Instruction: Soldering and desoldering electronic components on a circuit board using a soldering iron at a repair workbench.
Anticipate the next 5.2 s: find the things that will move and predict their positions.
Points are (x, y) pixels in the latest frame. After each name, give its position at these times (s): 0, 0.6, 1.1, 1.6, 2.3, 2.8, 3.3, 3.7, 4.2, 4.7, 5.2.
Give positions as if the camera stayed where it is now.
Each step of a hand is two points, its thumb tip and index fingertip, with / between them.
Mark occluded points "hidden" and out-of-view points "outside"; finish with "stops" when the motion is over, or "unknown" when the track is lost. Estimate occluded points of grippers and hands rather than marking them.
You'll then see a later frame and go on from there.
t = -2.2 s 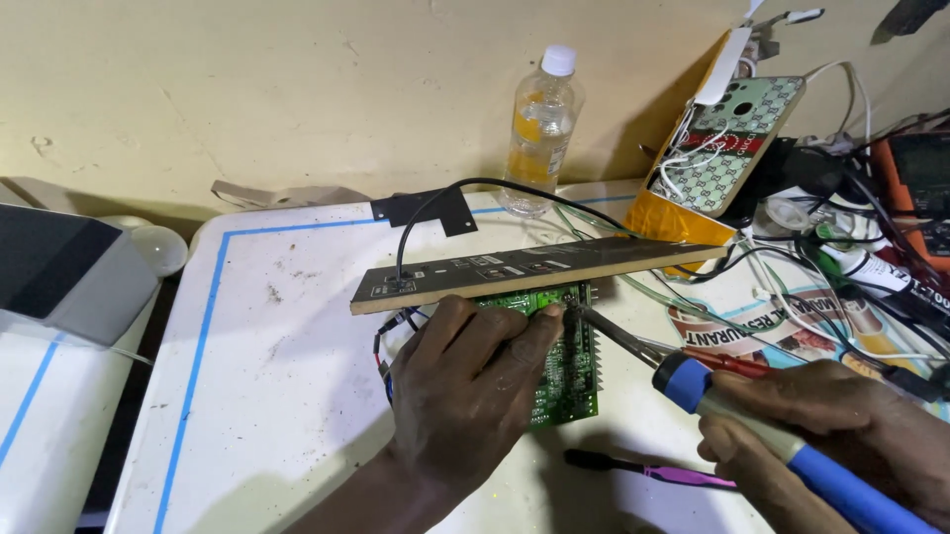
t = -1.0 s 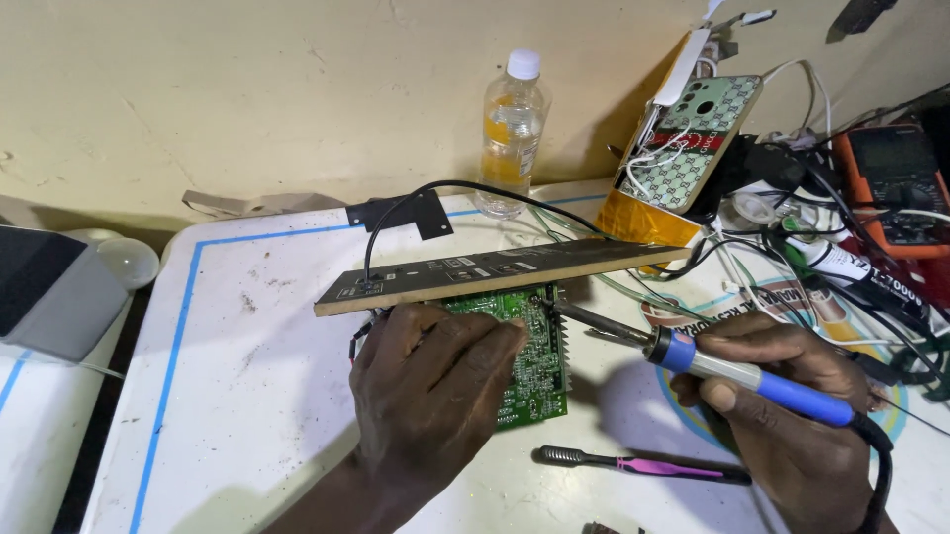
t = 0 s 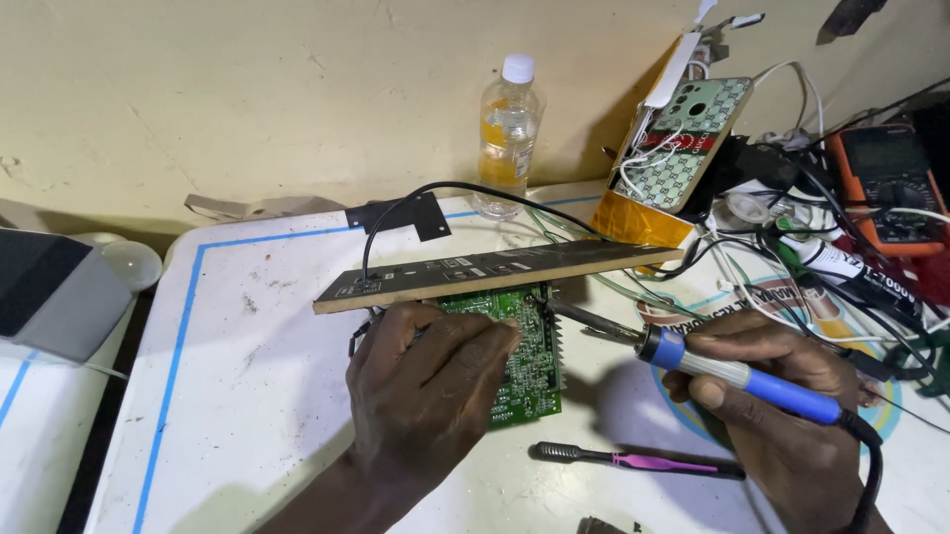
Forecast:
blue and grey soldering iron: (705, 366) (712, 355) (714, 363) (713, 365) (707, 365) (717, 369) (851, 326) (848, 321) (806, 321) (715, 375) (695, 374)
pink and black toothbrush: (631, 460) (631, 460) (643, 463) (464, 456) (396, 387) (454, 363) (470, 338) (519, 429) (480, 438) (399, 409) (404, 368)
green circuit board with attached wooden panel: (503, 337) (506, 338) (509, 345) (509, 345) (509, 345) (509, 345) (527, 341) (522, 343) (512, 337) (485, 344) (476, 343)
left hand: (508, 326)/(512, 329) (452, 404)/(446, 394) (620, 507)/(606, 460) (508, 452)/(485, 442) (405, 396)/(414, 361) (459, 379)/(491, 341) (490, 379)/(522, 333) (510, 407)/(536, 380) (486, 433)/(503, 376) (451, 422)/(440, 356) (394, 389)/(419, 373)
right hand: (701, 390)/(703, 347) (702, 379)/(697, 335) (705, 387)/(700, 343) (698, 393)/(696, 344) (696, 391)/(691, 344) (726, 390)/(719, 345) (882, 334)/(865, 312) (886, 324)/(855, 303) (843, 327)/(811, 307) (731, 398)/(715, 353) (709, 390)/(704, 349)

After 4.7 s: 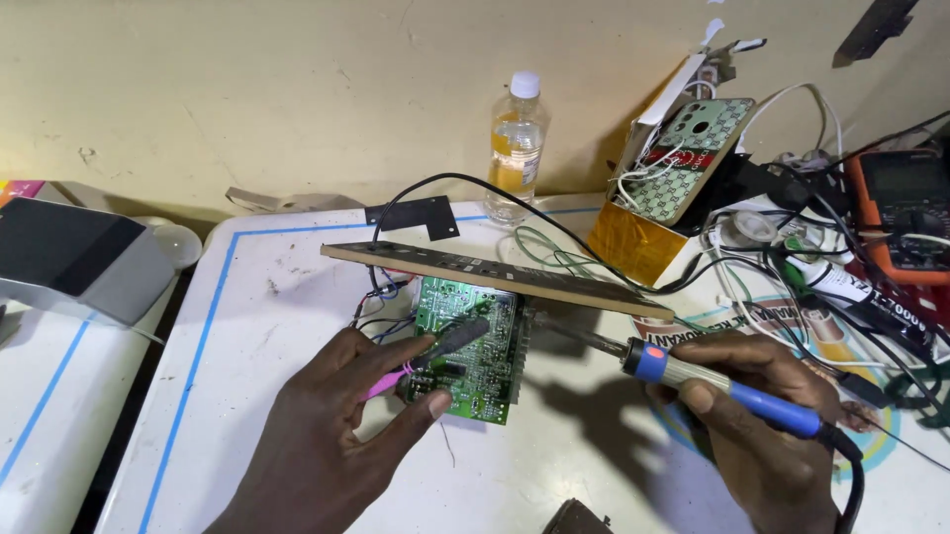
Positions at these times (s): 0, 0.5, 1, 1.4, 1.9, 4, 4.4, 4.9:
blue and grey soldering iron: (687, 375) (670, 373) (669, 362) (672, 340) (667, 352) (684, 416) (661, 404) (662, 403)
pink and black toothbrush: (390, 380) (400, 346) (416, 352) (414, 393) (415, 374) (401, 351) (405, 358) (407, 362)
green circuit board with attached wooden panel: (472, 329) (466, 329) (466, 326) (464, 330) (466, 333) (455, 325) (454, 332) (454, 335)
left hand: (436, 396)/(432, 338) (389, 363)/(414, 353) (408, 373)/(427, 349) (409, 414)/(414, 379) (416, 399)/(424, 371) (391, 361)/(414, 358) (399, 367)/(420, 363) (402, 371)/(421, 369)
right hand: (698, 396)/(691, 355) (680, 388)/(680, 351) (663, 369)/(660, 337) (664, 353)/(657, 330) (662, 363)/(664, 343) (709, 412)/(703, 356) (652, 418)/(651, 374) (648, 416)/(647, 371)

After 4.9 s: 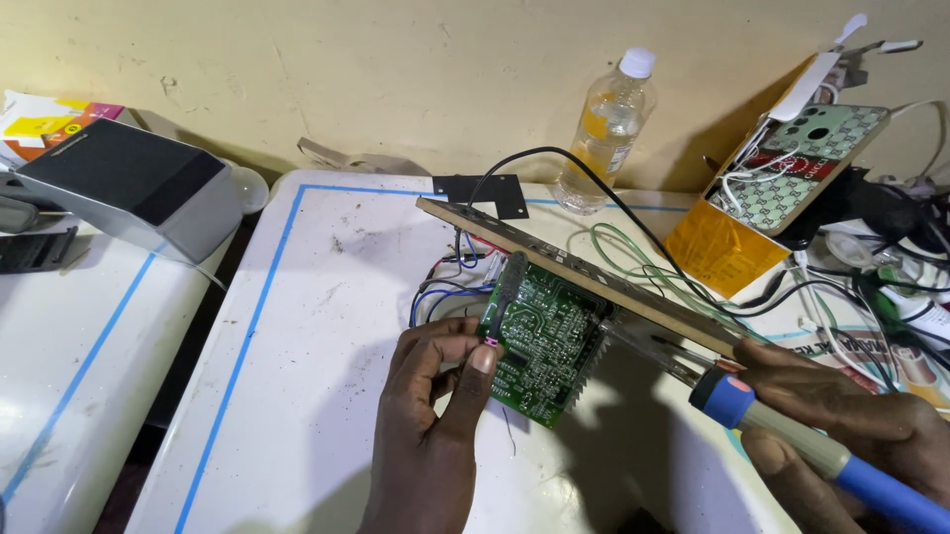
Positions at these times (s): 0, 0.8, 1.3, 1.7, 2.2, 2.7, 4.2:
blue and grey soldering iron: (779, 427) (786, 433) (774, 447) (770, 447) (781, 431) (788, 399) (805, 393)
pink and black toothbrush: (490, 343) (492, 347) (493, 343) (493, 345) (492, 345) (496, 325) (541, 391)
left hand: (487, 352)/(501, 352) (490, 357)/(500, 362) (490, 355)/(499, 359) (489, 356)/(498, 359) (491, 357)/(500, 360) (491, 340)/(501, 341) (542, 409)/(545, 364)
right hand: (758, 438)/(764, 390) (758, 448)/(783, 394) (738, 428)/(737, 392) (725, 444)/(731, 409) (753, 435)/(750, 382) (754, 400)/(791, 380) (781, 387)/(816, 383)

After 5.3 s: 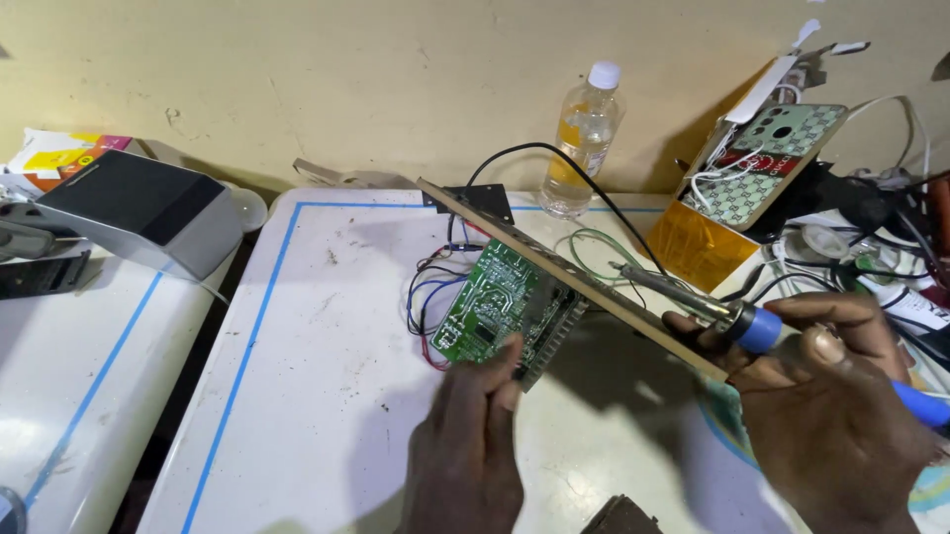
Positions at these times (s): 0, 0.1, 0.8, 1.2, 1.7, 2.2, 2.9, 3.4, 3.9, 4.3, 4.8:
blue and grey soldering iron: (799, 350) (783, 348) (771, 323) (749, 343) (791, 319) (822, 411) (785, 363) stops
pink and black toothbrush: (517, 371) (514, 380) (621, 465) (500, 345) (504, 331) stops
green circuit board with attached wooden panel: (517, 300) (520, 301) (525, 309) (531, 317) (543, 324) stops
left hand: (529, 407)/(538, 364) (520, 410)/(530, 364) (611, 477)/(634, 440) (505, 361)/(509, 361) (499, 340)/(506, 338) (506, 340)/(511, 342) (501, 347)/(506, 343) stops
right hand: (814, 339)/(783, 313) (805, 339)/(779, 312) (836, 303)/(742, 278) (709, 380)/(728, 301) (767, 328)/(786, 278) (813, 420)/(811, 349) (761, 373)/(775, 338) (769, 367)/(774, 329) (768, 362)/(773, 327) (772, 363)/(778, 329) (766, 366)/(779, 334)

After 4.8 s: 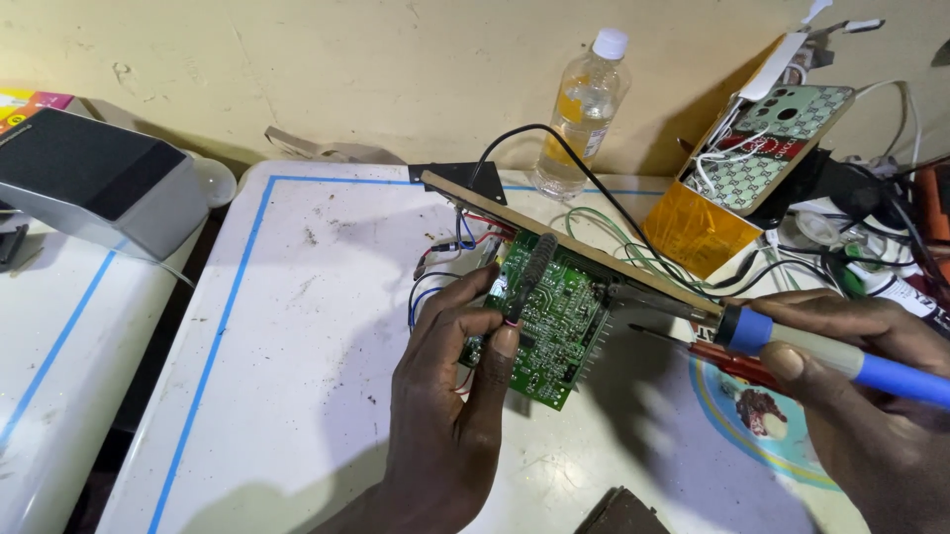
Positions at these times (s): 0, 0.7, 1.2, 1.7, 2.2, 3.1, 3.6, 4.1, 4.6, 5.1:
blue and grey soldering iron: (802, 347) (805, 351) (806, 330) (798, 336) (795, 385) (764, 392) (760, 391) (741, 394) (867, 385) (802, 376)
pink and black toothbrush: (509, 323) (500, 323) (581, 432) (548, 366) (519, 340) (513, 334) (509, 339) (521, 347) (568, 407) (435, 293)
green circuit board with attached wooden panel: (549, 307) (551, 302) (537, 301) (544, 295) (538, 303) (524, 300) (521, 299) (523, 295) (536, 299) (550, 296)
left hand: (504, 333)/(509, 326) (496, 341)/(505, 319) (550, 422)/(573, 383) (553, 387)/(575, 369) (514, 351)/(515, 311) (505, 345)/(505, 285) (502, 350)/(505, 329) (512, 362)/(520, 340) (549, 394)/(569, 381) (496, 312)/(478, 276)
right hand: (777, 356)/(790, 322) (783, 358)/(788, 333) (853, 344)/(786, 289) (843, 352)/(779, 295) (798, 408)/(782, 337) (748, 404)/(741, 345) (741, 405)/(738, 343) (725, 408)/(719, 345) (815, 400)/(809, 340) (798, 389)/(807, 325)

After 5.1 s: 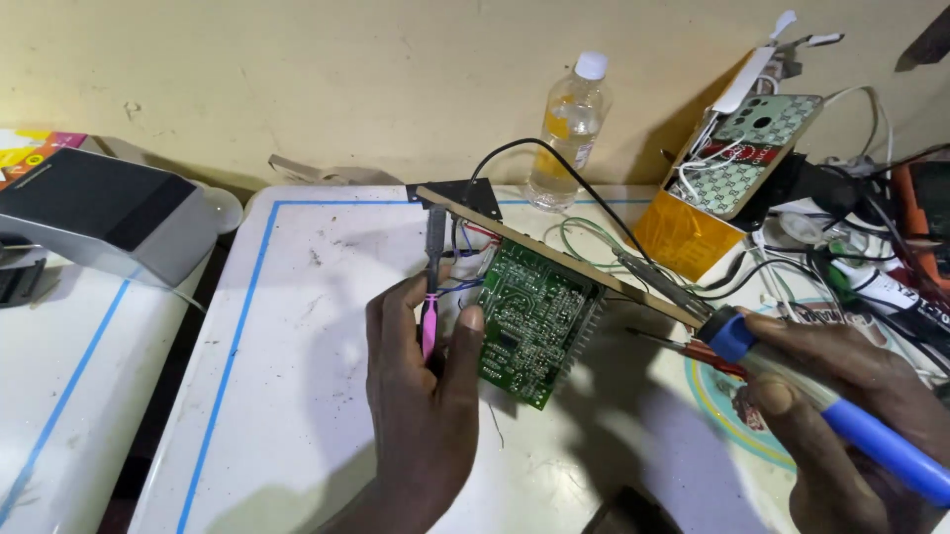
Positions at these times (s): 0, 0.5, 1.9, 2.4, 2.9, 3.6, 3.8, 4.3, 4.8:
blue and grey soldering iron: (776, 371) (794, 432) (742, 426) (746, 432) (729, 433) (734, 422) (729, 426) (810, 409) (794, 324)
pink and black toothbrush: (430, 309) (468, 329) (474, 333) (489, 345) (490, 346) (510, 359) (505, 352) (520, 346) (591, 427)
green circuit board with attached wooden panel: (539, 307) (553, 317) (561, 317) (558, 320) (561, 321) (564, 316) (564, 316) (567, 313) (586, 324)
left hand: (489, 324)/(471, 291) (502, 343)/(498, 312) (513, 345)/(503, 310) (512, 344)/(502, 297) (513, 347)/(503, 294) (512, 375)/(514, 351) (499, 366)/(505, 342) (516, 357)/(529, 335) (584, 412)/(603, 387)
right hand: (773, 383)/(779, 323) (764, 411)/(784, 374) (717, 404)/(724, 370) (735, 451)/(717, 375) (677, 425)/(719, 387) (690, 413)/(725, 376) (687, 412)/(718, 384) (761, 386)/(798, 342) (768, 326)/(781, 266)

